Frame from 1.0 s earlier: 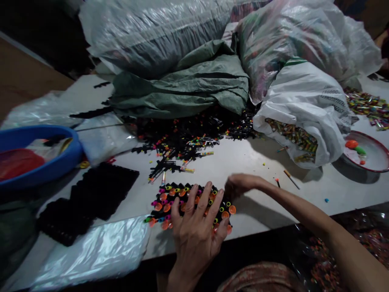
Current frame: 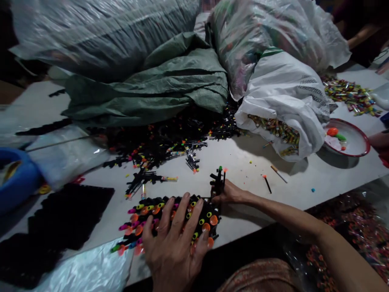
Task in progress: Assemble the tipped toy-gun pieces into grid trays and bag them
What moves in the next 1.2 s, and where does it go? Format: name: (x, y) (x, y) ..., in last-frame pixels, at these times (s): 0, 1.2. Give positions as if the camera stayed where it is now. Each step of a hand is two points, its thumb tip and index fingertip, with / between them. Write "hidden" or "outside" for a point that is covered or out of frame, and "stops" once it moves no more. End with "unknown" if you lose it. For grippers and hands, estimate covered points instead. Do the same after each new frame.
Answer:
black toy gun with colored tips: (219, 182) (246, 154)
black toy gun with colored tips: (192, 161) (223, 164)
right hand: (213, 201)/(214, 198) (223, 175)/(221, 173)

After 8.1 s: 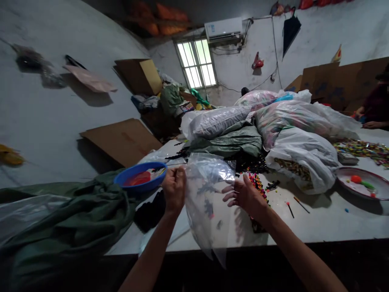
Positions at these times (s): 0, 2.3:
clear plastic bag: (210, 203) (242, 163)
right hand: (242, 176)/(225, 185) (258, 167)/(264, 171)

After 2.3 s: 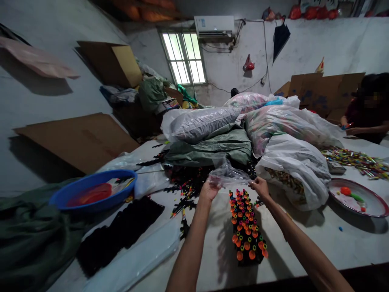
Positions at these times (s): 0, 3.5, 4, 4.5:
black grid tray filled with tipped toy guns: (245, 227) outside outside outside
clear plastic bag: (230, 174) outside outside outside
right hand: (248, 180)/(254, 184) outside unknown

